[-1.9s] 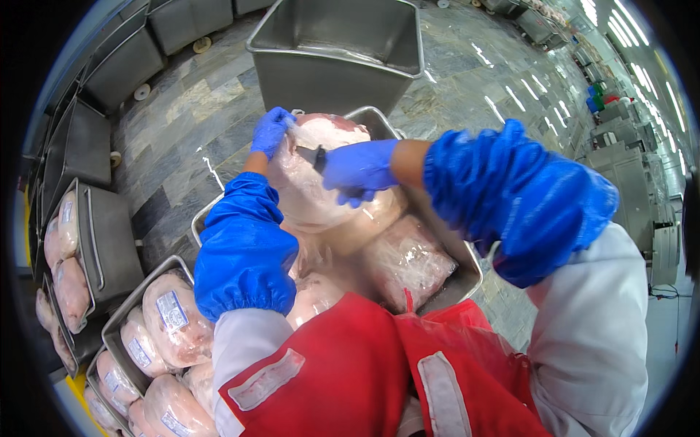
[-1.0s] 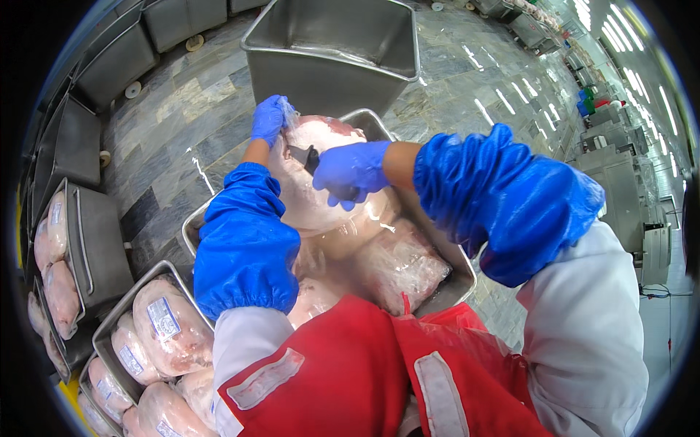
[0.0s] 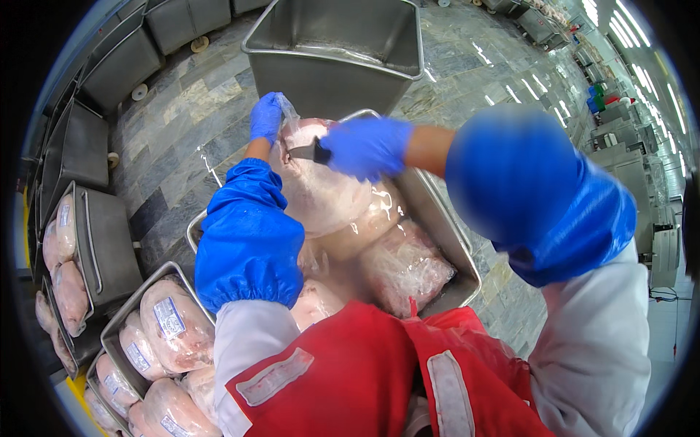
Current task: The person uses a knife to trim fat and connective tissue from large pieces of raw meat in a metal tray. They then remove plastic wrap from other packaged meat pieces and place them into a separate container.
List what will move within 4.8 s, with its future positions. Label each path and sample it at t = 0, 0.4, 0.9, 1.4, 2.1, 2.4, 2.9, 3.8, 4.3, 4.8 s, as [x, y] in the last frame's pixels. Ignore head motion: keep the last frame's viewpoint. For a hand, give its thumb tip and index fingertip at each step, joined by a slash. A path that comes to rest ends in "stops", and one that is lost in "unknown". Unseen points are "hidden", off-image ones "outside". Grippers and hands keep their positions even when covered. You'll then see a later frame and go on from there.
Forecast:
black-handled knife: [313, 152] [305, 170] [304, 190] [314, 200] [306, 190] [299, 209] [290, 205] [316, 217] [307, 199] [308, 217]
large unwrapped pork leg: [325, 184] [327, 160] [324, 172] [314, 173] [290, 198] [280, 213] [278, 218] stops
small scrap of clear plastic: [288, 111] [291, 111] [299, 115] [282, 133] [221, 243] stops
left hand: [278, 95]/[279, 96] [280, 92]/[284, 91] [280, 94]/[277, 91] [261, 132]/[263, 129] [261, 217]/[230, 210] [263, 235]/[236, 234] [264, 233]/[236, 235] [265, 247]/[235, 249] stops
right hand: [334, 174]/[332, 163] [319, 193]/[305, 175] [317, 232]/[313, 194] [341, 232]/[326, 200] [347, 191]/[316, 178] [340, 208]/[309, 197] [328, 205]/[301, 191] [350, 225]/[325, 206] [347, 190]/[306, 185] [344, 220]/[314, 204]

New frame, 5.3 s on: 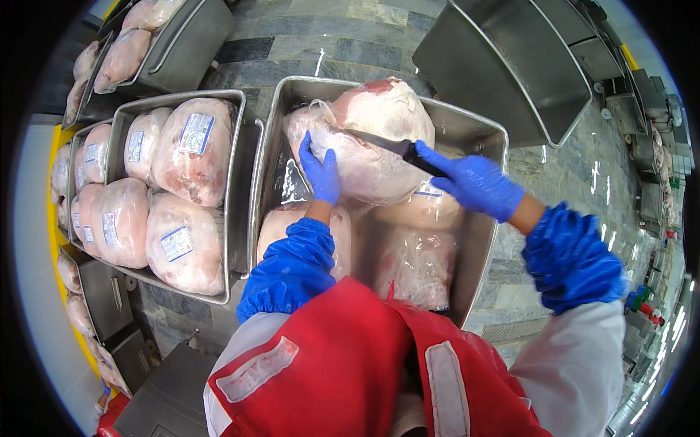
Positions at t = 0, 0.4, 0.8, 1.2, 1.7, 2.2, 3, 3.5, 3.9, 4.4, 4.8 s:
black-handled knife: [402, 147] [392, 154] [395, 166] [378, 144] [383, 157] [394, 158] [374, 150] [377, 144] [409, 173] [376, 268] [319, 355]
small scrap of clear plastic: [320, 111] [320, 111] [320, 111] [320, 111] [320, 111] [325, 106] [321, 98] [284, 125] [225, 150] [269, 397] hidden
left hand: [334, 152]/[310, 134] [338, 153]/[311, 134] [336, 152]/[309, 134] [333, 151]/[308, 137] [326, 147]/[304, 137] [316, 107]/[318, 105] [321, 102]/[317, 103] [295, 109]/[297, 112] [234, 135]/[239, 133] [268, 353]/[265, 349] [291, 408]/[279, 412]
right hand: [438, 184]/[424, 145] [421, 186]/[410, 152] [417, 200]/[410, 165] [410, 172]/[392, 136] [406, 185]/[395, 152] [430, 194]/[416, 154] [407, 183]/[389, 147] [425, 179]/[403, 140] [436, 215]/[431, 177] [409, 293]/[400, 268] [355, 360]/[332, 348]

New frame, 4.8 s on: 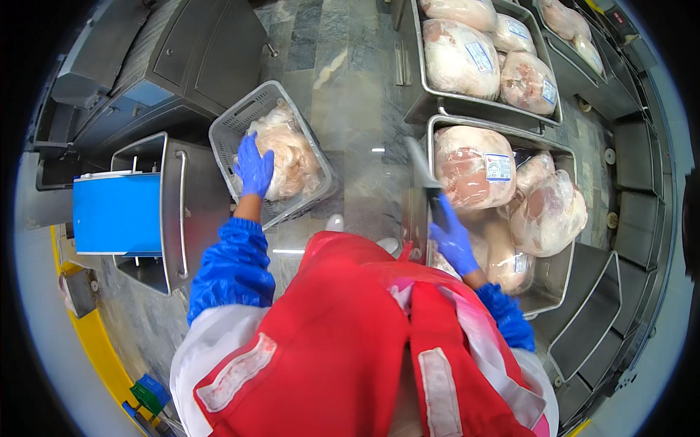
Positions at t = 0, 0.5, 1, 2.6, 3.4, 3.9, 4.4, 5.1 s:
steel wheeled tub: [580, 311] [580, 311] [580, 311] [582, 326] [582, 306] [591, 282] [584, 250] [601, 245]
left hand: [272, 155]/[259, 137] [260, 238]/[262, 232] [290, 182]/[295, 178] [514, 322]/[512, 316] [564, 324]/[566, 308] [570, 321]/[575, 312] [528, 298]/[526, 291] [499, 223]/[505, 218]
right hand: [434, 226]/[444, 199] [302, 196]/[302, 190] [394, 221]/[396, 213] [543, 350]/[544, 349] [548, 351]/[547, 353] [575, 330]/[576, 329] [583, 319]/[585, 317] [577, 191]/[570, 188]

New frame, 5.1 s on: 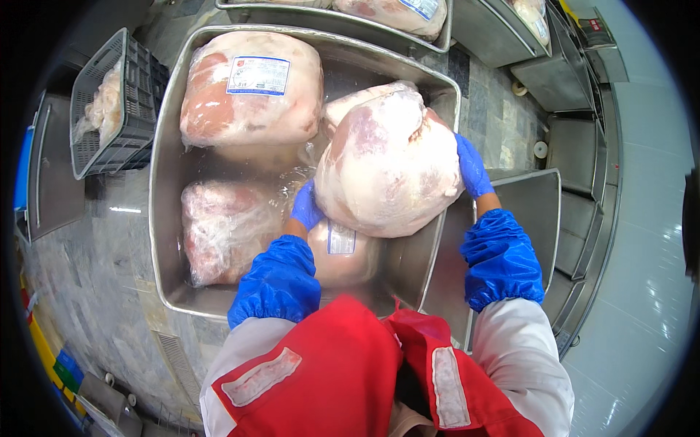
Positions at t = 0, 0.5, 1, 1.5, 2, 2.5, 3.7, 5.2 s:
large unwrapped pork leg: [388, 166] [379, 181] [329, 240] [462, 224] [490, 246] stops
steel wheeled tub: [514, 235] [514, 235] [514, 235] [514, 235] [500, 247] stops
left hand: [315, 178]/[331, 174] [297, 189]/[314, 182] [250, 257]/[272, 244] [528, 249]/[510, 226] [308, 359]/[292, 342] [224, 283]/[209, 264] [258, 272]/[260, 272] [222, 259]/[224, 245]
right hand: [456, 138]/[448, 136] [447, 153]/[437, 158] [429, 222]/[406, 219] [524, 288]/[507, 273] [452, 304]/[454, 301] [457, 290]/[466, 280] [248, 209]/[247, 206] [288, 224]/[286, 229]

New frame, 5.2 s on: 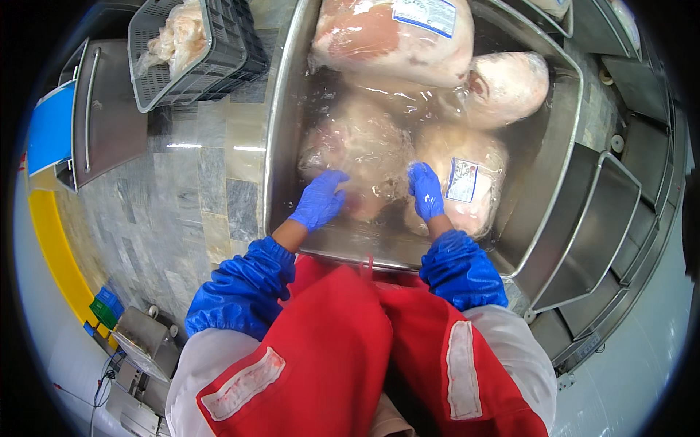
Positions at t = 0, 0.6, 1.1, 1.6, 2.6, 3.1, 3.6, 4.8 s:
pork piece in loose plastic wrap: [355, 156] [392, 185] [431, 173] [403, 165] [366, 183] [362, 177] [371, 188] [387, 178]
left hand: [342, 193]/[344, 179] [393, 202]/[382, 164] [363, 181]/[358, 156] [355, 162]/[350, 140] [357, 197]/[360, 184] [379, 194]/[389, 189] [360, 263]/[360, 258] [348, 198]/[372, 165]
right hand: [414, 166]/[411, 172] [513, 209]/[507, 218] [525, 222]/[519, 231] [451, 198]/[461, 175] [390, 203]/[388, 205] [391, 251]/[392, 245] [373, 229]/[363, 219] [397, 274]/[380, 273]

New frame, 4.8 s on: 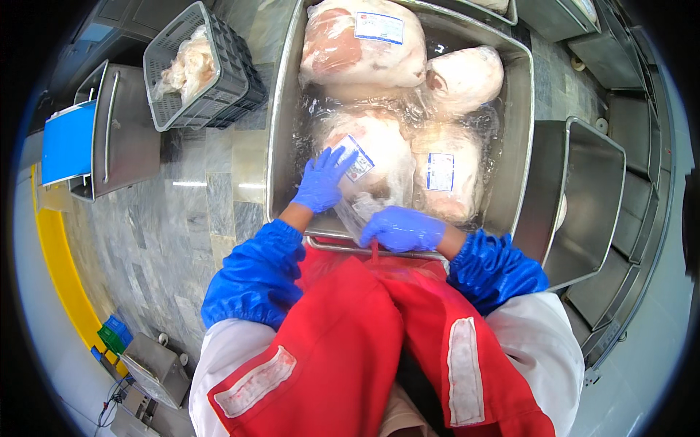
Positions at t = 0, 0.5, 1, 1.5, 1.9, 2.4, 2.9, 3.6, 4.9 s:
pork piece in loose plastic wrap: [364, 160] [353, 156] [351, 167] [352, 143] [352, 141] [347, 165] [346, 176] [391, 160] [359, 159]
left hand: [337, 187]/[353, 154] [339, 205]/[340, 201] [355, 218]/[355, 218] [353, 230]/[359, 228] [337, 211]/[336, 168] [354, 247]/[357, 237] [302, 186]/[306, 175] [315, 158]/[321, 143] [331, 229]/[326, 221]
right hand: [381, 235]/[367, 238] [359, 180]/[339, 152] [364, 190]/[351, 166] [382, 216]/[366, 191] [360, 192]/[358, 189] [384, 196]/[377, 193] [369, 197]/[368, 194] [410, 223]/[411, 220] [363, 231]/[367, 229]

